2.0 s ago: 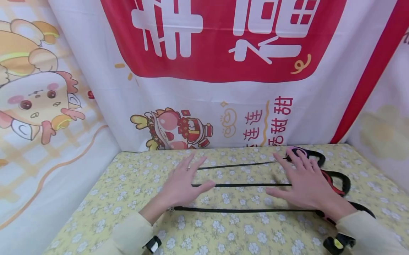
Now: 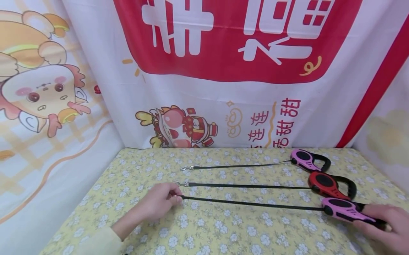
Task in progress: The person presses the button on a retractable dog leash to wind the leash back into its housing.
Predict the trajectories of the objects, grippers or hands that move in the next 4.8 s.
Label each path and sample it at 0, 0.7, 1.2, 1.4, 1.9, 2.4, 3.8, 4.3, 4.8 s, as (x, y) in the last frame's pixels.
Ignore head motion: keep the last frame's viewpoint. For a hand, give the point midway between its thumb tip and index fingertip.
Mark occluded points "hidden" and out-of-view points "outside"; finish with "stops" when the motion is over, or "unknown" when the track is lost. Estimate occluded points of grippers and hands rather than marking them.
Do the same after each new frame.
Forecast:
pink retractable dog leash: (345, 210) (336, 166) (330, 153) (331, 150) (329, 147) (328, 148) (329, 145) (328, 145) (325, 145)
left hand: (179, 200) (177, 155) (175, 142) (175, 141) (174, 141) (174, 141) (178, 142) stops

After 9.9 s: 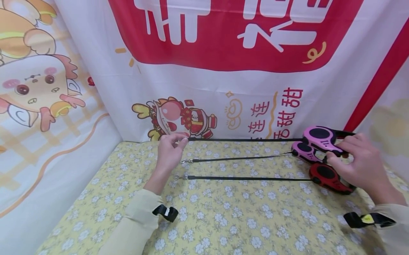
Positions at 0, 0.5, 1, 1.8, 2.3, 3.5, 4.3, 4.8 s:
left hand: (184, 138) (185, 138) (186, 138) (189, 139) (190, 140) stops
right hand: (328, 152) (325, 154) (325, 154) (320, 154) stops

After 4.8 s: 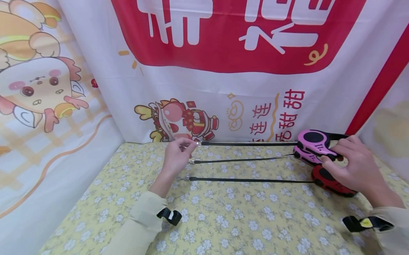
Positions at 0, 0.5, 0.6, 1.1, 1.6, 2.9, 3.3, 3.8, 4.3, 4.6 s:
pink retractable dog leash: (318, 142) (318, 142) (318, 142) (318, 142) (318, 143) (313, 144) (313, 144) (310, 144) stops
left hand: (194, 144) (194, 144) (194, 144) (194, 144) (194, 144) (197, 146) (198, 147) (199, 148) stops
right hand: (321, 157) (321, 157) (321, 157) (322, 157) (321, 156) (318, 159) (317, 159) (314, 158) stops

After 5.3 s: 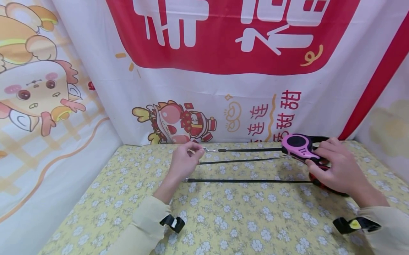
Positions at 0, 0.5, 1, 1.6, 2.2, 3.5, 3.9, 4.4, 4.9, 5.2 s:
pink retractable dog leash: (301, 147) (298, 147) (296, 148) (293, 148) (292, 149) (286, 151) (283, 152) (280, 153) (278, 154) (275, 154)
left hand: (201, 149) (202, 150) (203, 150) (204, 150) (206, 152) (210, 155) (212, 155) (213, 156) stops
right hand: (305, 160) (303, 161) (301, 162) (298, 162) (297, 165) (290, 166) (288, 167) (286, 168) (286, 170) (282, 171)

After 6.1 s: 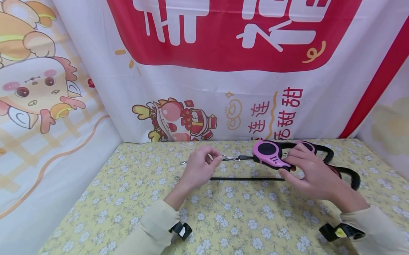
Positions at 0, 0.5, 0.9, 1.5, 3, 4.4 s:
pink retractable dog leash: (272, 154) (269, 155) (269, 155) (273, 153) (340, 205) (341, 212)
red retractable dog leash: (336, 174) (336, 174) (336, 174) (336, 174) (336, 174) (328, 178)
left hand: (219, 158) (222, 160) (223, 162) (226, 162) (282, 196) (200, 180)
right hand: (277, 169) (275, 170) (275, 170) (279, 169) (349, 224) (336, 188)

